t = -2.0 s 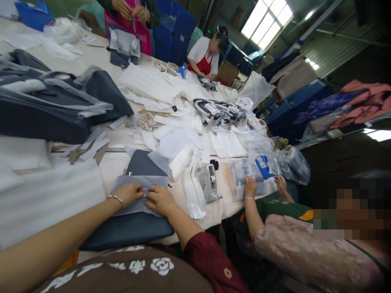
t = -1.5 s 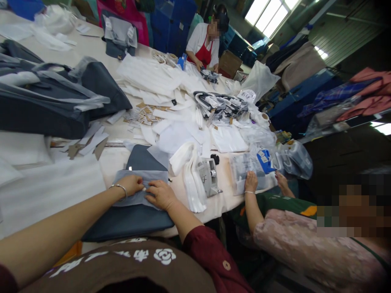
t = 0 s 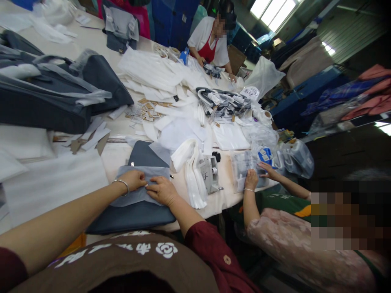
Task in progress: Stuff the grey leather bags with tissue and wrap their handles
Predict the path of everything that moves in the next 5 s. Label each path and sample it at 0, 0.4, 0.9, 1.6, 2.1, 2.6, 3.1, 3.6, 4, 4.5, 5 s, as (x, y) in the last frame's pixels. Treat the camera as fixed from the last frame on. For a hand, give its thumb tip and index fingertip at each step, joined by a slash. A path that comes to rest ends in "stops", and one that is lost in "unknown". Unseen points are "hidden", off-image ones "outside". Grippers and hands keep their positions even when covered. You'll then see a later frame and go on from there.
right hand: (147, 192)/(146, 189) (147, 192)/(146, 189) (147, 192)/(147, 189) (147, 193)/(147, 185) (147, 192)/(146, 186) (147, 184)/(149, 184) (149, 182)/(151, 182) (146, 183)/(151, 181) (149, 182)/(148, 182) (147, 188)/(148, 186) (148, 185)/(148, 184)

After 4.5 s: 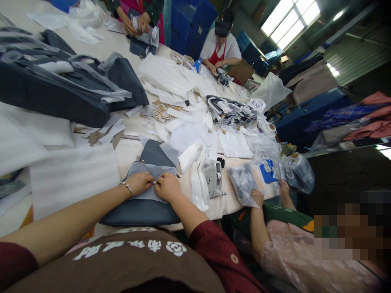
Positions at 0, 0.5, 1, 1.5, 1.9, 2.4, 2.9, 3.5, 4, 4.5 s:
translucent white tissue sheet: (150, 180) (151, 180) (151, 180) (151, 180) (150, 180) (151, 180) (149, 180) (150, 180) (143, 186) (149, 190)
left hand: (152, 184)/(151, 186) (152, 183)/(153, 184) (152, 184)/(157, 181) (152, 185)/(151, 187) (150, 186)/(153, 187) (150, 187)/(153, 187) (166, 154)/(168, 151) (173, 144)/(172, 141) (164, 169)/(165, 168) (155, 182)/(159, 175)
right hand: (156, 185)/(157, 183) (157, 182)/(157, 181) (156, 181)/(157, 180) (157, 182)/(156, 182) (158, 187)/(157, 185) (156, 184)/(158, 183) (160, 182)/(159, 183) (160, 181)/(161, 178) (158, 182)/(160, 174) (160, 182)/(161, 172)

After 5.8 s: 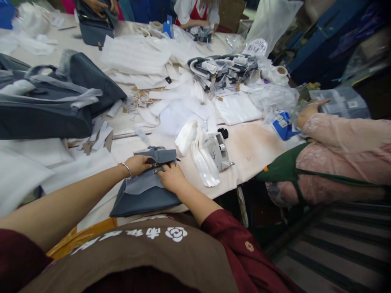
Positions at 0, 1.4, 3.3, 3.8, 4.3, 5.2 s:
grey leather bag with buckle flap: (148, 184) (145, 184) (161, 181) (162, 184) (160, 184) (158, 182)
translucent white tissue sheet: (144, 182) (144, 181) (160, 181) (159, 183) (152, 184) (150, 182)
left hand: (152, 166)/(155, 164) (150, 170)/(154, 167) (157, 172)/(156, 168) (158, 172)/(157, 167) (160, 169)/(157, 166) unknown
right hand: (160, 176)/(157, 173) (159, 177)/(159, 175) (164, 186)/(164, 183) (164, 187)/(164, 183) (156, 184)/(160, 175) (158, 184)/(162, 174)

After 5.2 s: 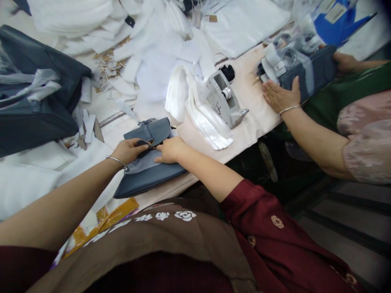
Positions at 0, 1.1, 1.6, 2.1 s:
grey leather bag with buckle flap: (149, 160) (151, 155) (146, 165) (149, 169)
translucent white tissue sheet: (145, 161) (157, 155) (143, 163) (146, 168)
right hand: (154, 161)/(158, 150) (161, 157)/(165, 152) unknown

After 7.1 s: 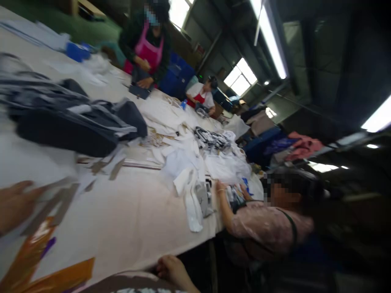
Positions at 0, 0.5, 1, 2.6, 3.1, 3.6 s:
grey leather bag with wrapped straps: (66, 126) (66, 126) (66, 126) hidden (153, 181) (173, 197)
right hand: (159, 259)/(161, 265) (186, 228)/(185, 231) (180, 214)/(177, 214) (170, 207)/(166, 201) (172, 208)/(169, 201) (182, 210)/(177, 201)

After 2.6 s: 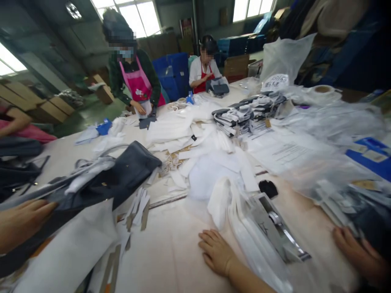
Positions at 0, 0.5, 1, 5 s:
grey leather bag with wrapped straps: hidden (140, 273) outside outside
right hand: (206, 255)/(199, 244) (206, 260)/(200, 247) (207, 289)/(206, 252) outside

